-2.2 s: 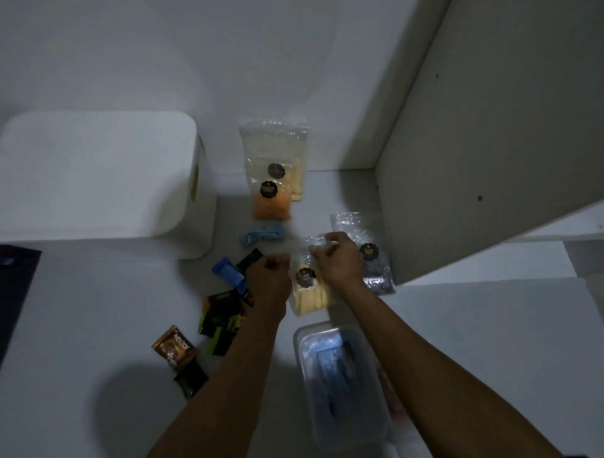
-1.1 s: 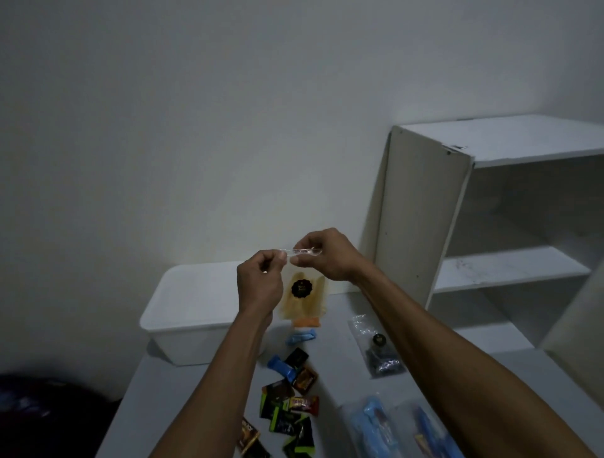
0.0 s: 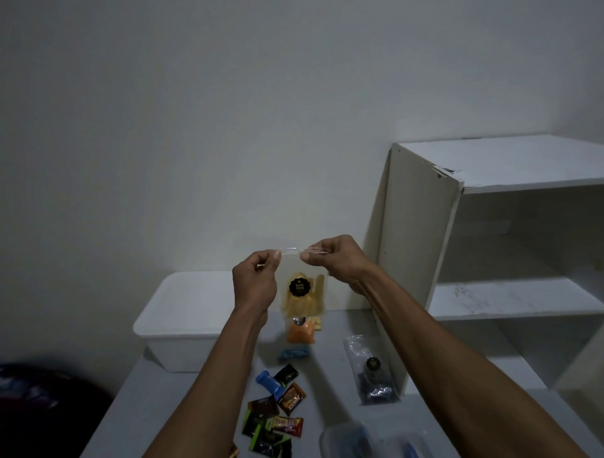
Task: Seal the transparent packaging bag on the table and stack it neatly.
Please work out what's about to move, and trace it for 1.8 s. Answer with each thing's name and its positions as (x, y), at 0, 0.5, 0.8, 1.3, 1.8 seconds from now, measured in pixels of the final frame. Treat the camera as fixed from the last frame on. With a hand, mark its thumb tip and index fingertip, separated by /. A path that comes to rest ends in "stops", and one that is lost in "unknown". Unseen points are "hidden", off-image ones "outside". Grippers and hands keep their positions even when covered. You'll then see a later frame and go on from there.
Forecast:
small clear bag of yellow sticks: (301, 285) (297, 285) (296, 283) (290, 281) (289, 287)
right hand: (302, 255)/(305, 256) (303, 255)/(305, 255) (305, 251)/(304, 249) (302, 240)/(301, 246) (291, 255)/(296, 262)

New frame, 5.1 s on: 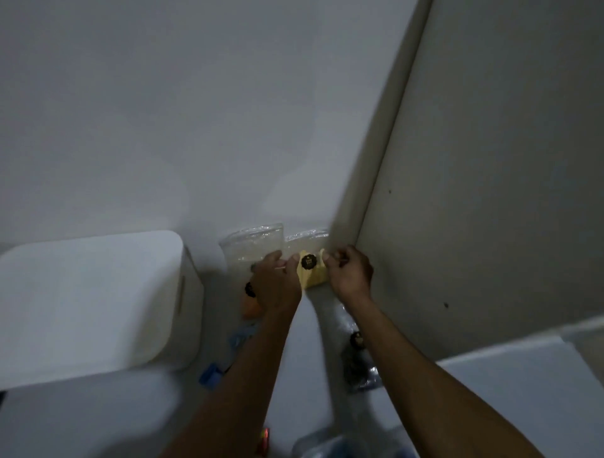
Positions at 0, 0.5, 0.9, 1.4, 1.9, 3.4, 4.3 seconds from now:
clear bag of dark snacks: (357, 351) (357, 351) (346, 347) (321, 334) (196, 410) outside outside
left hand: (294, 251)/(281, 251) (308, 339)/(296, 336) (328, 311)/(329, 330) (297, 312)/(305, 315) (135, 357)/(145, 351) (169, 403)/(189, 407) (131, 404)/(136, 416)
right hand: (327, 255)/(332, 255) (356, 329)/(366, 310) (354, 309)/(359, 298) (327, 298)/(343, 277) (234, 327)/(238, 332) (238, 387)/(259, 371) (279, 401)/(299, 364)

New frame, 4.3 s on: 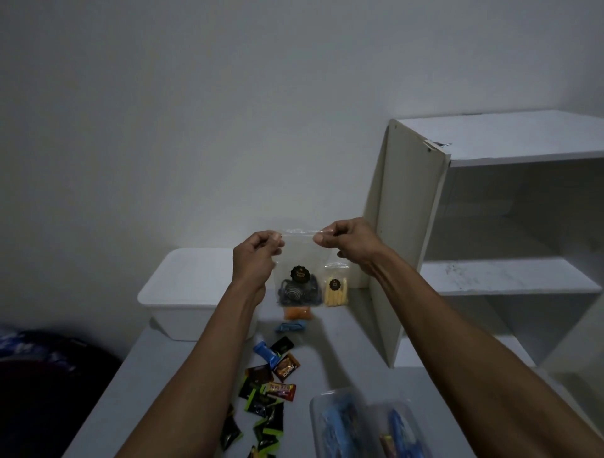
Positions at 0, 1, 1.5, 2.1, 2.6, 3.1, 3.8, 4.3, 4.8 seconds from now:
clear bag of dark snacks: (300, 272) (297, 285) (288, 283) (286, 276) (285, 278) (310, 298) (336, 295) stops
left hand: (279, 235)/(281, 236) (293, 235)/(283, 245) (281, 247)/(280, 242) (274, 240)/(275, 241) (270, 240)/(270, 242) (288, 278)/(290, 281) (321, 278)/(321, 278) (319, 276)/(317, 277) (311, 272)/(307, 273)
right hand: (315, 239)/(321, 241) (303, 244)/(310, 255) (298, 256)/(302, 266) (302, 255)/(302, 262) (305, 259)/(307, 260) (327, 277)/(328, 276) (350, 283)/(348, 287) (344, 282)/(344, 281) (341, 277)/(347, 274)

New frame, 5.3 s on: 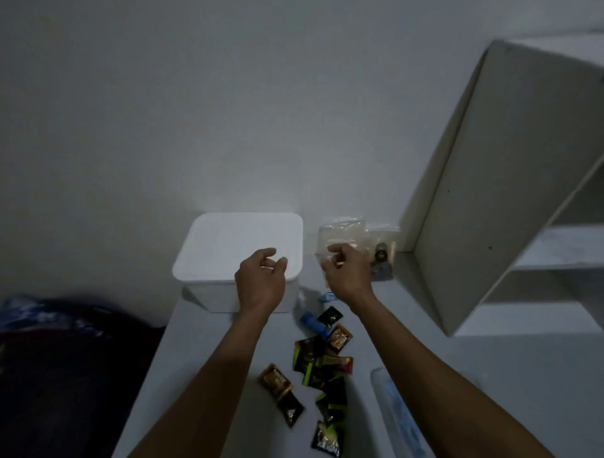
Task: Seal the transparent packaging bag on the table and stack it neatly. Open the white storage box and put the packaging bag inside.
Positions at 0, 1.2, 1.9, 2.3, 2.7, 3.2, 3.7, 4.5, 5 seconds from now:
white storage box lid: (242, 246) (248, 251) (225, 264) (196, 389) (208, 416) (224, 397) (240, 372) stops
left hand: (284, 257)/(277, 251) (211, 245)/(186, 235) (173, 274)/(144, 252) (132, 413)/(112, 386) (158, 438)/(133, 412) (175, 420)/(152, 392) (211, 361)/(198, 341) (340, 247)/(327, 237) (344, 245)/(331, 237)
right hand: (323, 258)/(328, 248) (276, 243)/(304, 233) (250, 270)/(282, 254) (216, 406)/(252, 381) (228, 422)/(259, 399) (236, 415)/(267, 391) (267, 365)/(288, 350) (390, 236)/(402, 222) (385, 236)/(387, 230)

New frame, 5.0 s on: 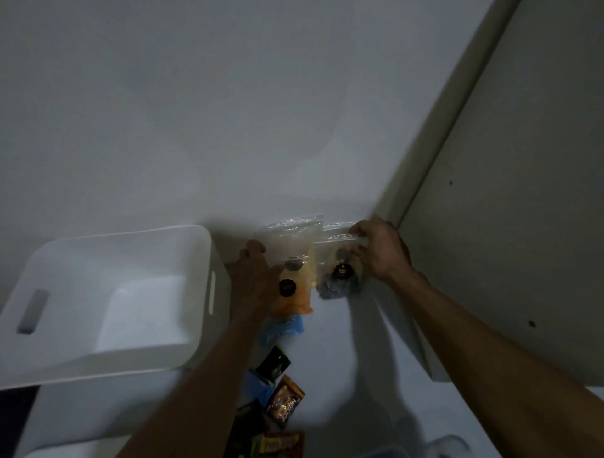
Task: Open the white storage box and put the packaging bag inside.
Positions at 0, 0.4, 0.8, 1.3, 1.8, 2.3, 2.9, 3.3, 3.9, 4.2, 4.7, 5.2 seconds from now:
clear bag of dark snacks: (341, 270) (340, 271) (313, 238) (101, 332) (161, 288) (188, 287) (191, 287) stops
clear bag of orange snacks: (289, 288) (289, 287) (213, 267) (30, 316) (130, 274) (181, 269) (188, 265) (202, 270) stops
left hand: (286, 265)/(265, 253) (277, 270)/(277, 276) (172, 230)/(177, 236) outside (108, 255)/(111, 254) (159, 258)/(161, 255) (164, 249)/(164, 247) (142, 232)/(143, 257) (104, 250)/(115, 248) (227, 269)/(223, 250) (271, 246)/(248, 241) (274, 239)/(257, 232)
right hand: (346, 249)/(350, 236) (346, 249)/(348, 251) (311, 197)/(321, 195) (9, 292)/(48, 276) (124, 277)/(135, 271) (178, 265)/(184, 257) (178, 267)/(182, 259) (184, 262)/(188, 250) (216, 282)/(237, 253) (328, 273)/(344, 247) (356, 242)/(372, 224) (346, 244)/(371, 229)

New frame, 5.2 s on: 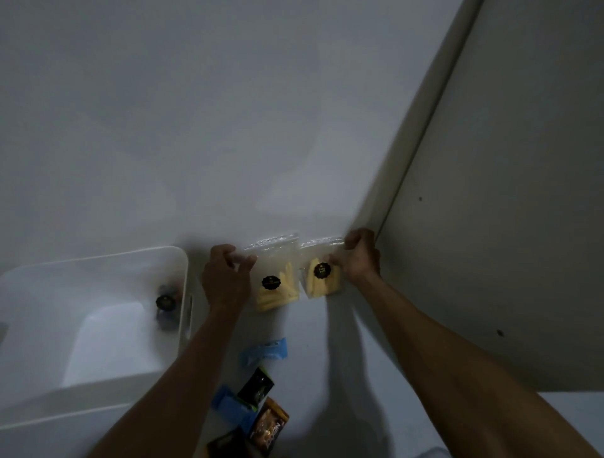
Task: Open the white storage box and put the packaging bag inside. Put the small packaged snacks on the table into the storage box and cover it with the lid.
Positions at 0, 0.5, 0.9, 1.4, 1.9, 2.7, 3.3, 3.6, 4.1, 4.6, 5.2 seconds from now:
small clear bag of yellow sticks: (322, 270) (329, 274) (293, 287) outside (121, 346) (151, 346) stops
large clear bag of yellow sticks: (271, 277) (263, 290) (170, 308) outside (128, 297) (152, 297) (163, 306) stops
clear plastic container with red and blue snacks: hidden outside outside outside outside outside outside outside outside outside (402, 444)
left hand: (253, 257)/(235, 251) (254, 265)/(251, 269) (89, 256)/(94, 252) outside (90, 293)/(98, 291) (120, 286)/(119, 276) (23, 402)/(28, 377) outside outside outside outside
right hand: (326, 259)/(350, 243) (331, 262)/(337, 270) (291, 251)/(304, 251) outside (104, 328)/(126, 314) (142, 314)/(157, 293) (197, 410)/(215, 386) outside outside outside outside

